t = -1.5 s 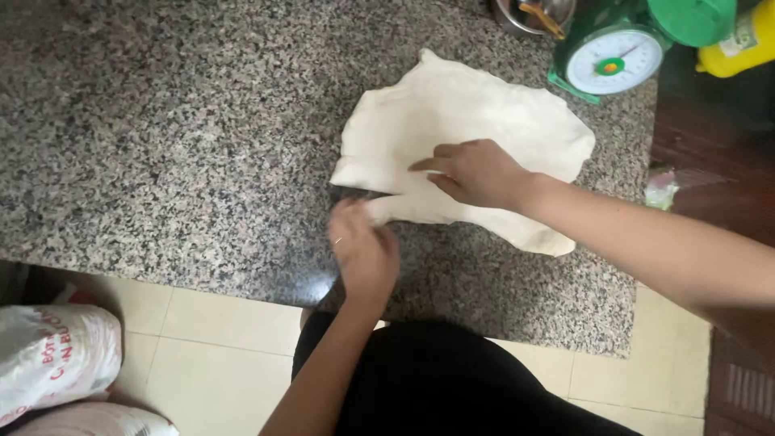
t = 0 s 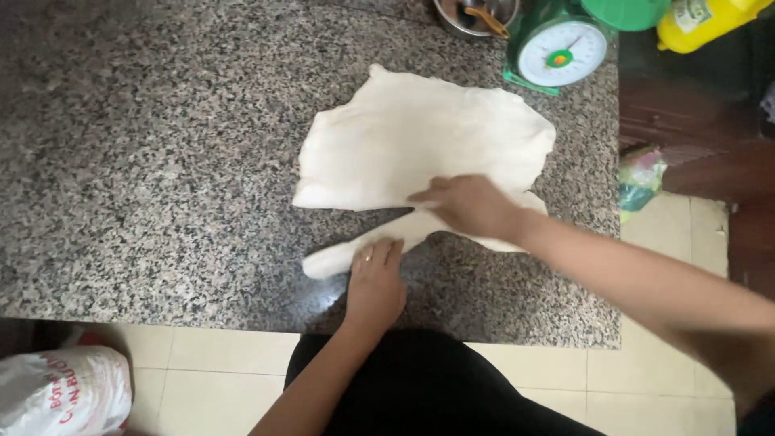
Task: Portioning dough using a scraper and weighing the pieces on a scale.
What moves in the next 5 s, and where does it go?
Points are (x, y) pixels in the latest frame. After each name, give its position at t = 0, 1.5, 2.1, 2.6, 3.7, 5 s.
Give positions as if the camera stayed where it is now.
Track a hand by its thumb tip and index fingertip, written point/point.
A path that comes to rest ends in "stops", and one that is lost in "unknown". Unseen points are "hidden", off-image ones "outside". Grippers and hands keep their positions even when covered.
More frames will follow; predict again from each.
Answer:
white plastic dough scraper: (423, 206) (462, 207) (487, 193) (475, 222) (526, 194) (502, 117)
long dough strip: (406, 234) (423, 238) (417, 226) (409, 235) (414, 220) (430, 240)
left hand: (398, 276)/(402, 242) (452, 278)/(463, 240) (489, 233)/(501, 205) (487, 260)/(494, 234) (519, 253)/(544, 226) (351, 270)/(350, 237)
right hand: (430, 209)/(411, 201) (493, 212)/(464, 205) (497, 195)/(485, 192) (487, 221)/(470, 221) (535, 198)/(522, 192) (503, 285)/(504, 248)

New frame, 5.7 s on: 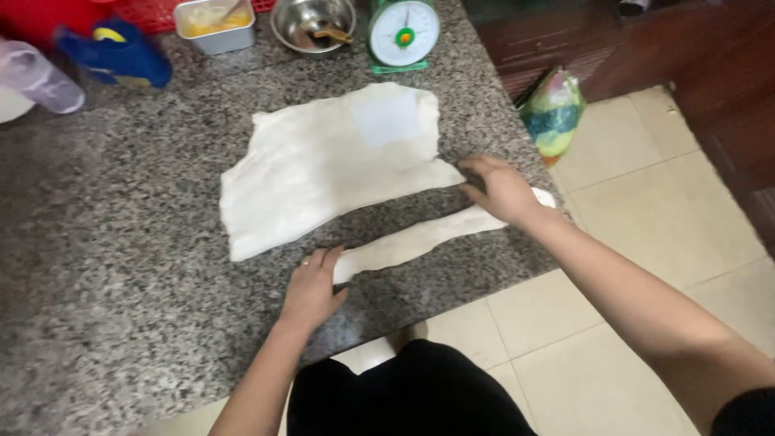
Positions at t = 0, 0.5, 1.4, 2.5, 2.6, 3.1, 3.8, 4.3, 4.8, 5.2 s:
white plastic dough scraper: (387, 119) (371, 123) (332, 261) (378, 258) (417, 240) (483, 212) (476, 199) (480, 197) (472, 205) (448, 202)
long dough strip: (436, 233) (415, 247) (438, 226) (443, 213) stops
green kitchen scale: (403, 30) (403, 30) (403, 30) (403, 30) (403, 30) (403, 30) (395, 32) (452, 23) outside (220, 71)
small dough piece: hidden hidden hidden (329, 260) (341, 214) outside (384, 6) outside outside (188, 38)
left hand: (345, 293)/(341, 251) (344, 289)/(350, 259) (350, 285)/(337, 256) (334, 273)/(322, 239) (345, 225)/(332, 188) outside outside outside outside (145, 32)/(158, 31)
right hand: (465, 190)/(461, 165) (391, 131)/(379, 111) (345, 264)/(357, 242) (380, 246)/(405, 221) (418, 223)/(431, 214) (482, 204)/(489, 207) (475, 199)/(481, 202) (478, 199)/(482, 200) (476, 202)/(478, 201) (453, 198)/(459, 198)

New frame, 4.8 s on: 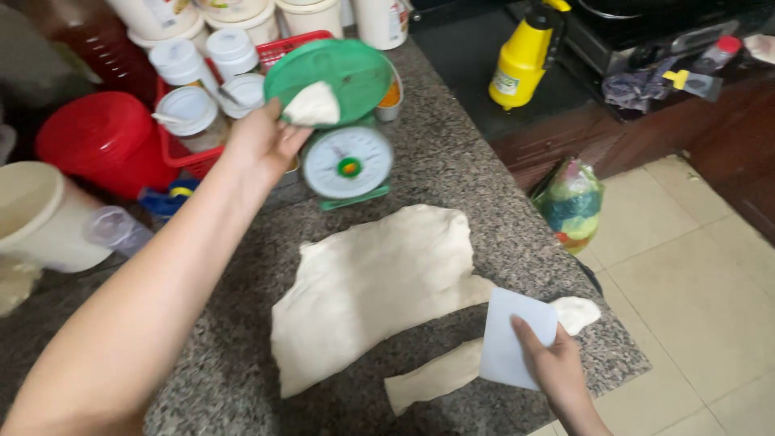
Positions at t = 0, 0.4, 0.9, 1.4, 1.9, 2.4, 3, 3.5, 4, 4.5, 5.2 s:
white plastic dough scraper: (517, 339) (495, 338) (495, 338) (469, 345) (452, 375) (459, 398) (463, 406) (455, 393) (433, 408) (423, 391) (410, 355)
long dough strip: (475, 358) (475, 358) (475, 358) (475, 358) (475, 358) (475, 358) (475, 358) (475, 358) (487, 375) (506, 353) (524, 347)
green kitchen scale: (344, 145) (263, 208) (262, 203) (267, 203) (275, 212) stops
small dough piece: (311, 105) (236, 183) (235, 188) (243, 189) (240, 186) (240, 186) (267, 193) outside (55, 373) stops
left hand: (276, 101)/(293, 103) (201, 184)/(212, 179) (200, 188)/(213, 182) (208, 185)/(224, 180) (339, 329)/(346, 321) (389, 405)/(388, 372) (263, 198)/(269, 178) outside (409, 422)/(399, 369) (418, 410)/(407, 376) (272, 226)/(235, 199)
right hand: (519, 325)/(521, 321) (494, 325)/(500, 320) (494, 326)/(500, 321) (466, 333)/(477, 327) (436, 360)/(452, 354) (445, 384)/(461, 368) (461, 395)/(475, 380) (456, 384)/(474, 367) (421, 401)/(436, 369) (421, 389)/(431, 360) (413, 371)/(420, 342)

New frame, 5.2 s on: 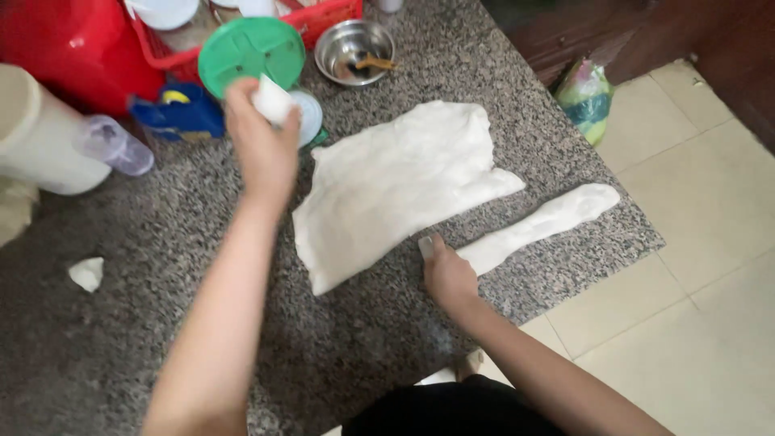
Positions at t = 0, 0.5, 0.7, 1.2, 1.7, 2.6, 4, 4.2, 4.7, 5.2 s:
white plastic dough scraper: (427, 248) (430, 248) (430, 248) (426, 247) (459, 276) (439, 249) (443, 243) (442, 243) (440, 246) (465, 276)
small dough piece: (272, 101) (265, 93) (270, 91) (267, 87) (405, 253) hidden (263, 90) (262, 91) (274, 101) (416, 295)
left hand: (293, 116)/(256, 83) (275, 94)/(246, 69) (276, 90)/(248, 70) (276, 94)/(246, 62) (421, 274)/(415, 242) (426, 285)/(428, 273) (271, 78)/(223, 61) (265, 70)/(224, 62) (288, 114)/(270, 104) (434, 305)/(411, 277)
right hand: (432, 261)/(436, 237) (433, 260)/(438, 241) (433, 261)/(438, 242) (432, 260)/(435, 241) (454, 264)/(474, 244) (442, 257)/(448, 237) (446, 255)/(453, 233) (447, 255)/(452, 234) (442, 258)/(452, 238) (455, 271)/(468, 246)

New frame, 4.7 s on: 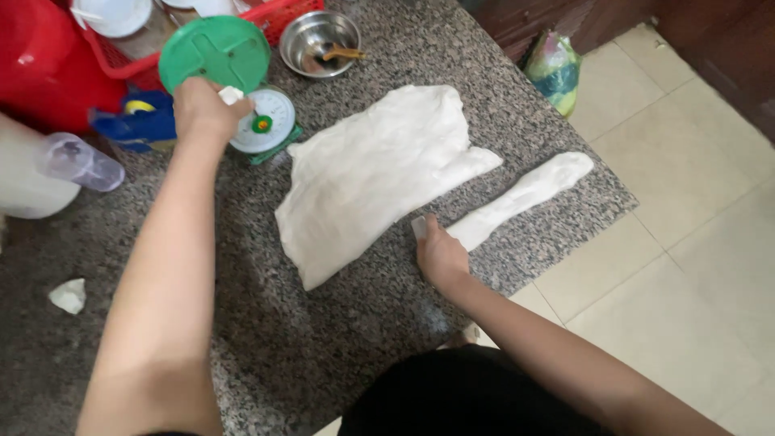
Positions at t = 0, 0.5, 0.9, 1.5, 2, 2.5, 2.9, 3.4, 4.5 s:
white plastic dough scraper: (420, 229) (446, 257) (434, 266) (429, 260) (435, 272) (435, 279) (476, 247) (450, 247) (435, 222)
small dough piece: (231, 96) (399, 281) (425, 291) (431, 293) outside (102, 365) stops
left hand: (248, 109)/(228, 100) (418, 289)/(394, 264) (437, 300)/(427, 283) (430, 302)/(421, 293) outside (254, 303)/(235, 304) (440, 273)/(427, 235) (447, 270)/(431, 239) (221, 97)/(175, 79)
right hand: (423, 241)/(431, 220) (436, 253)/(447, 227) (443, 279)/(438, 256) (434, 276)/(436, 250) (437, 272)/(443, 249) (432, 275)/(442, 253) (469, 240)/(485, 216) (450, 248)/(456, 223) (439, 236)/(441, 214)

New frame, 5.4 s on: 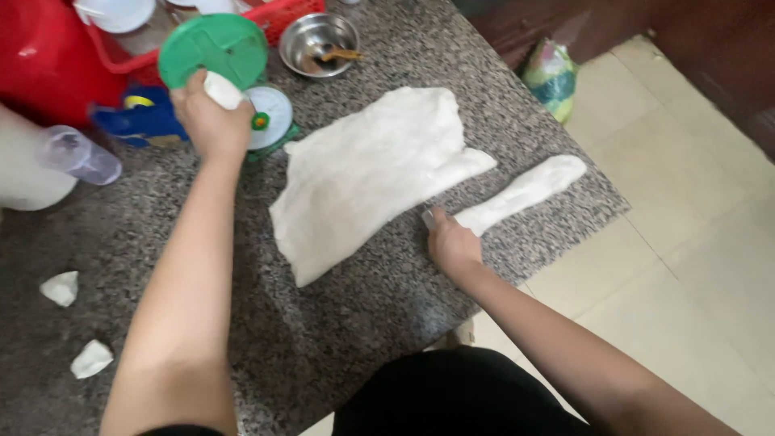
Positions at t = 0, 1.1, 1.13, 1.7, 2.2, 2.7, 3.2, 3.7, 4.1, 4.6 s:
white plastic dough scraper: (429, 220) (451, 240) (450, 239) (443, 229) (439, 216) (440, 216) (442, 217) (447, 241) (453, 240) (472, 240)
small dough piece: (223, 90) (433, 244) (433, 244) (409, 226) (227, 77) (227, 80) (238, 81) (161, 168) (83, 276) (83, 276)
left hand: (242, 103)/(204, 73) (439, 264)/(439, 232) (439, 264)/(439, 232) (414, 244)/(406, 213) (243, 84)/(193, 57) (244, 82)/(191, 64) (255, 97)/(219, 69) (214, 150)/(156, 138) (173, 279)/(121, 295) (413, 257)/(416, 238)
right hand: (434, 226)/(436, 215) (446, 232)/(459, 212) (446, 232)/(458, 211) (443, 231)/(452, 208) (444, 230)/(447, 207) (445, 230)/(449, 206) (448, 231)/(450, 210) (443, 235)/(457, 211) (447, 234)/(462, 211) (465, 228)/(487, 207)

